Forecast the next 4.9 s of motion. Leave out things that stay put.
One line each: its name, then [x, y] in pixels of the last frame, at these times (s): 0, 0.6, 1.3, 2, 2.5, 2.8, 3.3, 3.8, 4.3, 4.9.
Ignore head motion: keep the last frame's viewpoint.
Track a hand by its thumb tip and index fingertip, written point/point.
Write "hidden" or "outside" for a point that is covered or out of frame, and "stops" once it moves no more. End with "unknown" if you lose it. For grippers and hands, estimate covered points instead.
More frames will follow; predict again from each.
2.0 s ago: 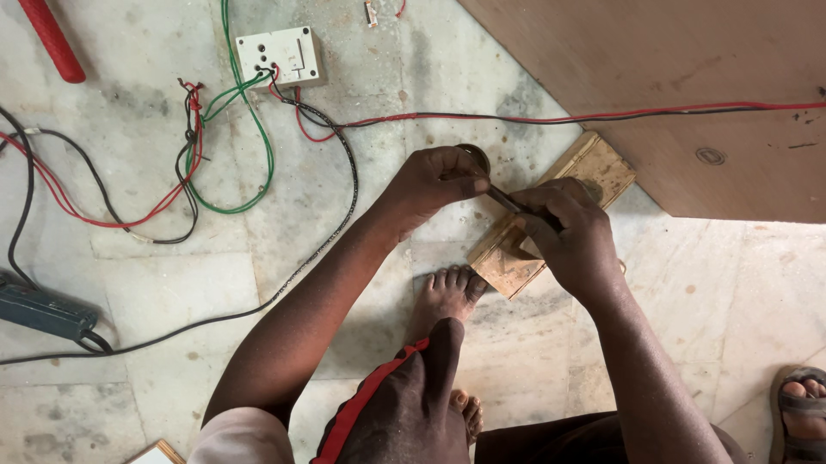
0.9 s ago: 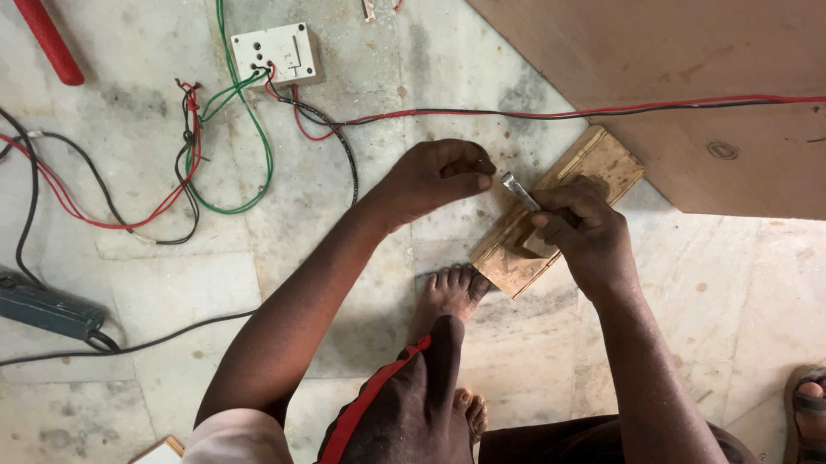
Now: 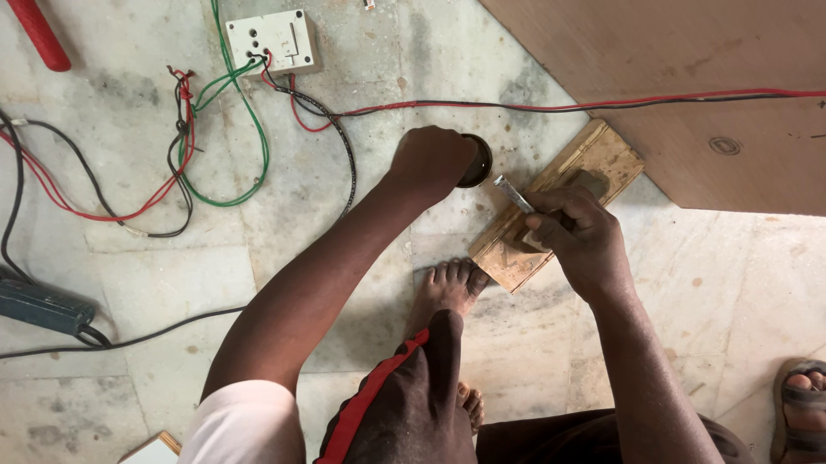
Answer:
chisel with green and pale wooden handle: [547, 227] [538, 247] [523, 236] [553, 209] [558, 208] [562, 205] [564, 210] [570, 207] [565, 216] [640, 289]
left hand: [449, 163]/[452, 159] [493, 189]/[494, 173] [498, 172]/[494, 169] [508, 156]/[500, 159] [515, 155]/[514, 157] [512, 168]/[509, 169] [532, 165]/[522, 169] [549, 155]/[533, 167] [544, 143]/[552, 175] [526, 270]/[532, 249]
right hand: [531, 219]/[531, 200] [533, 210]/[520, 204] [521, 197]/[514, 191] [534, 200]/[543, 185] [540, 200]/[552, 182] [552, 201]/[568, 184] [553, 207]/[567, 192] [559, 208]/[578, 194] [568, 216]/[575, 196] [601, 268]/[596, 248]

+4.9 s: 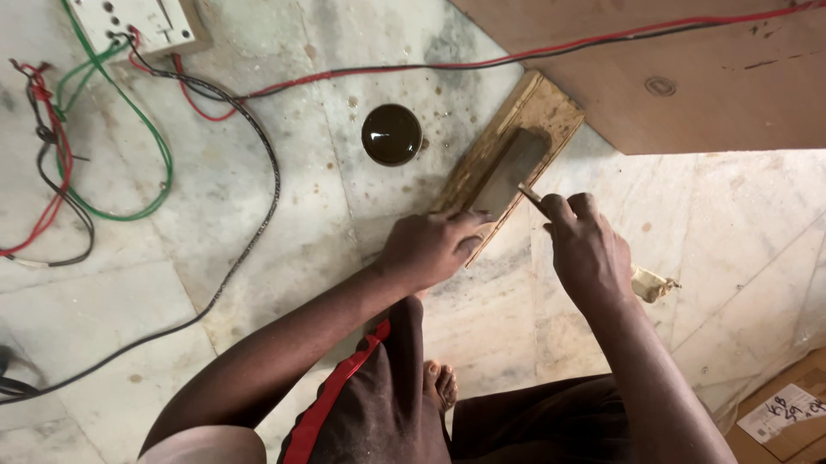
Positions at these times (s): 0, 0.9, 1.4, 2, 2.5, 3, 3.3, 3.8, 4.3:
chisel with green and pale wooden handle: [595, 241] [574, 248] [571, 263] [590, 237] [569, 271] [586, 241] [587, 250] [558, 284] [537, 285]
left hand: [478, 240]/[482, 216] [477, 253]/[500, 191] [467, 232]/[508, 190] [484, 217]/[512, 177] [496, 247]/[524, 187] [496, 236]/[516, 182] [499, 240]/[521, 182] [467, 271]/[479, 222] [518, 231]/[522, 216]
right hand: [554, 225]/[547, 205] [545, 237]/[518, 189] [538, 244]/[516, 201] [553, 219]/[534, 176] [534, 244]/[518, 200] [553, 218]/[533, 174] [547, 224]/[534, 179] [528, 256]/[498, 216] [553, 258]/[532, 254]

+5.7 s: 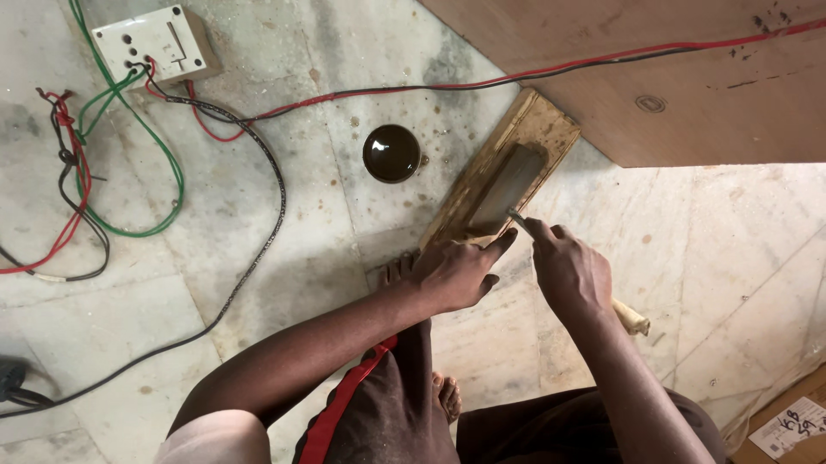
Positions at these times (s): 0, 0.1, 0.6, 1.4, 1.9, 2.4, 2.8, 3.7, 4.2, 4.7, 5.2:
chisel with green and pale wooden handle: [577, 272] [579, 272] [576, 281] [585, 278] [600, 258] [581, 277] [578, 260] [589, 245] [568, 279] [586, 248] [591, 259]
left hand: [495, 280]/[510, 228] [493, 281]/[508, 222] [504, 281]/[514, 209] [493, 271]/[527, 208] [496, 259]/[516, 203] [501, 266]/[529, 210] [502, 245]/[538, 191] [508, 242]/[525, 188] [490, 274]/[531, 218] [499, 238]/[524, 189] [498, 231]/[546, 186]
right hand: [540, 246]/[530, 223] [540, 244]/[526, 218] [543, 261]/[528, 219] [540, 255]/[533, 214] [558, 237]/[552, 198] [540, 250]/[535, 214] [542, 231]/[543, 202] [548, 221]/[553, 199] [527, 257]/[528, 224] [546, 225]/[550, 201] [548, 230]/[547, 203]

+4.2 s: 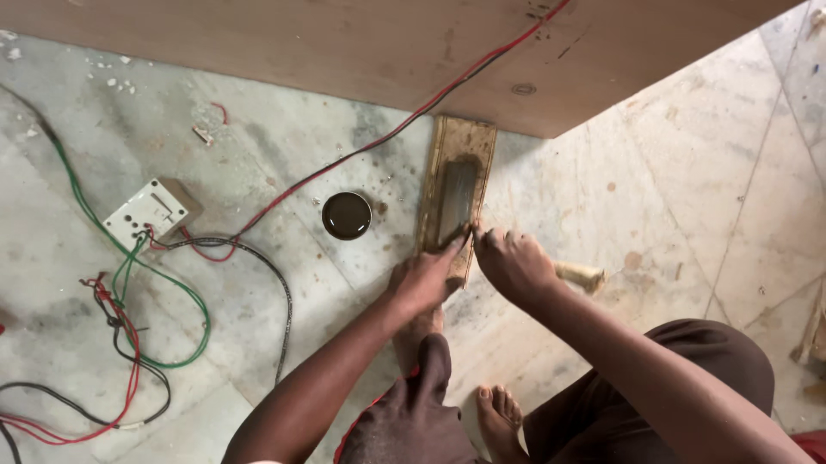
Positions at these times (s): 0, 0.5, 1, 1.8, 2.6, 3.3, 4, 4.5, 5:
chisel with green and pale wooden handle: [536, 256] [541, 224] [546, 232] [540, 247] [499, 273] [488, 287] [486, 288] stops
left hand: [466, 279]/[474, 219] [462, 246]/[466, 197] [457, 240]/[475, 188] [459, 263]/[471, 205] [423, 257]/[423, 232] [443, 243]/[439, 248] [405, 219]/[457, 242] [451, 245]/[448, 248] [400, 211]/[451, 249]
right hand: [493, 252]/[482, 224] [499, 219]/[493, 197] [500, 223]/[488, 201] [496, 229]/[478, 200] [485, 256]/[471, 254] [476, 264]/[463, 269] [488, 260]/[465, 273] stops

